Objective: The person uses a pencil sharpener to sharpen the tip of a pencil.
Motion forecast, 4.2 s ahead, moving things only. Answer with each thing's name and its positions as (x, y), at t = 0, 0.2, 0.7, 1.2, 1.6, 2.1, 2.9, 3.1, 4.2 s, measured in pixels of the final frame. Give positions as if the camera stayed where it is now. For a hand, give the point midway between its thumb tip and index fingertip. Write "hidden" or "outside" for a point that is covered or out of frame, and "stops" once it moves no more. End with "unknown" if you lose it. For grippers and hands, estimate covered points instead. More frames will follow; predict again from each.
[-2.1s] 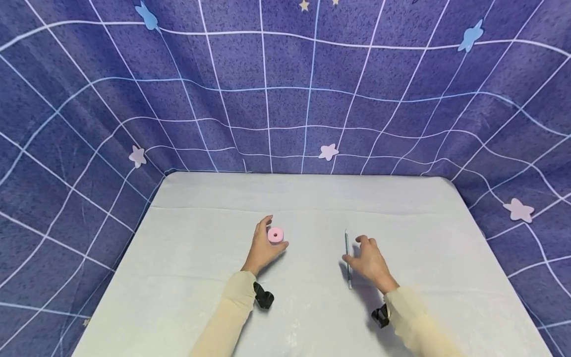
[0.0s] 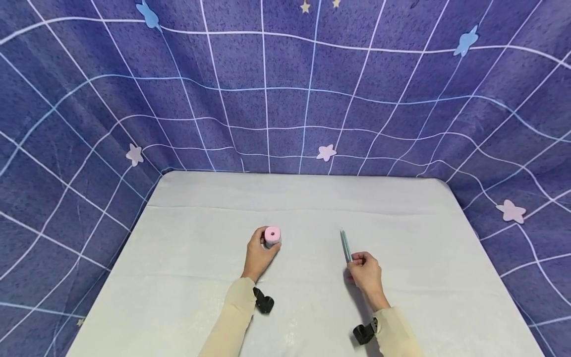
pink and lavender pencil sharpener: (272, 237) (271, 236) (267, 228) (265, 223) (271, 221) (283, 227) (294, 233) (292, 235) (287, 252)
green pencil: (349, 256) (349, 252) (355, 243) (357, 228) (346, 227) (332, 229) (325, 233) (323, 235) (317, 255)
left hand: (269, 236) (267, 235) (264, 227) (261, 221) (265, 220) (278, 227) (290, 232) (290, 233) (287, 251)
right hand: (346, 262) (346, 259) (353, 252) (358, 236) (351, 232) (339, 231) (332, 232) (329, 235) (312, 257)

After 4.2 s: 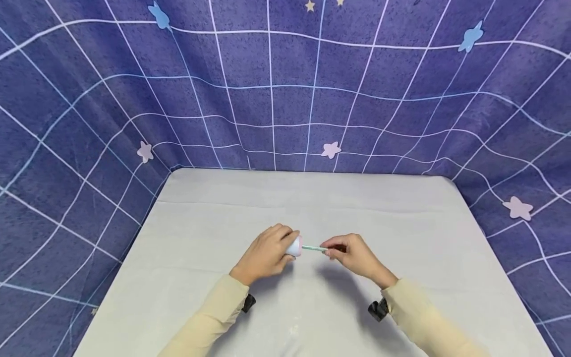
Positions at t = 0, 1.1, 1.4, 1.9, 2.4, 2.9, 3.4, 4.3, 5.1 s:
pink and lavender pencil sharpener: (292, 246) (297, 250) (301, 249) (283, 240) (288, 253) (295, 255) (290, 237) (280, 247) (285, 240)
green pencil: (321, 249) (322, 250) (325, 251) (313, 241) (318, 254) (321, 257) (318, 238) (308, 249) (317, 241)
left hand: (292, 245) (296, 248) (298, 245) (287, 244) (294, 261) (295, 252) (292, 235) (285, 252) (288, 241)
right hand: (316, 252) (311, 254) (313, 253) (313, 240) (315, 251) (313, 259) (313, 243) (305, 248) (310, 244)

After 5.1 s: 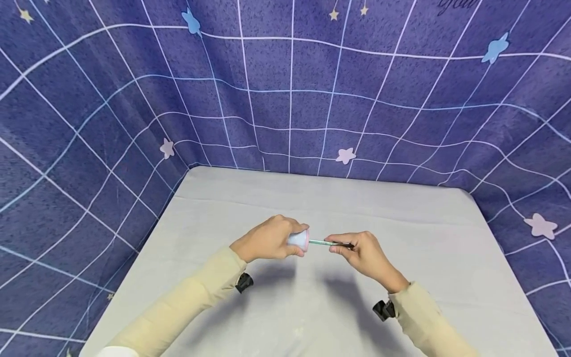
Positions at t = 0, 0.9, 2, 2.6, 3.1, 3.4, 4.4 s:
pink and lavender pencil sharpener: (298, 240) (304, 237) (302, 248) (311, 246) (300, 240) (300, 244) (313, 252)
green pencil: (329, 243) (334, 239) (331, 251) (336, 247) (331, 242) (333, 247) (335, 255)
left hand: (300, 241) (308, 238) (307, 250) (312, 242) (305, 240) (305, 245) (313, 249)
right hand: (322, 246) (329, 238) (326, 250) (328, 248) (330, 242) (332, 245) (331, 258)

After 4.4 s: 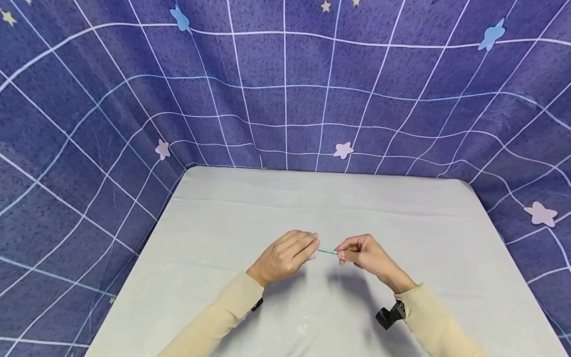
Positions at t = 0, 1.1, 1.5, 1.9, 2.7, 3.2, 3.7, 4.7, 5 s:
pink and lavender pencil sharpener: (311, 250) (298, 250) (300, 252) (305, 247) (303, 241) (306, 236) (297, 228) stops
green pencil: (335, 252) (328, 253) (330, 255) (336, 247) (335, 243) (332, 239) (325, 228) stops
left hand: (312, 246) (303, 255) (307, 251) (309, 247) (307, 244) (306, 236) (298, 226) stops
right hand: (331, 255) (328, 248) (326, 259) (330, 247) (330, 240) (323, 241) (322, 231) (324, 230) (327, 229)

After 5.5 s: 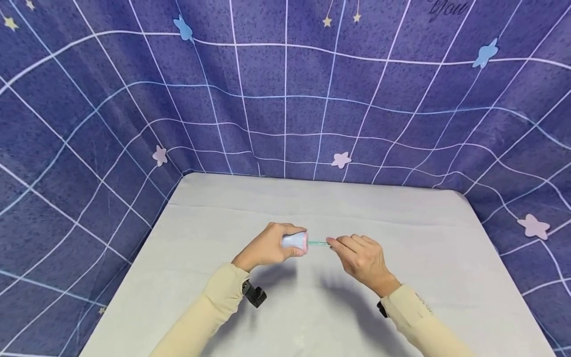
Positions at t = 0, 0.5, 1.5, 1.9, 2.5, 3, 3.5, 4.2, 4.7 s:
pink and lavender pencil sharpener: (295, 241) (299, 245) (298, 245) (302, 252) (305, 243) (295, 243) (298, 246) (299, 238) (294, 243)
left hand: (300, 242) (300, 245) (304, 247) (306, 252) (305, 244) (299, 246) (303, 250) (301, 238) (298, 243)
right hand: (325, 241) (322, 248) (325, 243) (322, 255) (326, 249) (327, 244) (324, 248) (326, 241) (324, 241)

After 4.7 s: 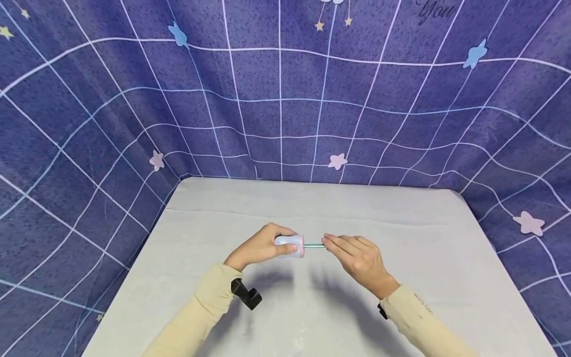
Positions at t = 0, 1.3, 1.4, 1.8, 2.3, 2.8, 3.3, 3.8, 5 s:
pink and lavender pencil sharpener: (291, 245) (296, 246) (296, 246) (295, 247) (307, 255) (299, 241) (297, 245) (298, 251) (298, 243)
green pencil: (323, 246) (328, 248) (328, 248) (327, 250) (332, 260) (327, 241) (329, 245) (330, 253) (330, 248)
left hand: (295, 245) (300, 248) (300, 249) (300, 251) (306, 254) (300, 240) (301, 245) (304, 253) (304, 247)
right hand: (321, 242) (325, 245) (325, 246) (324, 248) (326, 262) (327, 245) (326, 244) (325, 252) (329, 246)

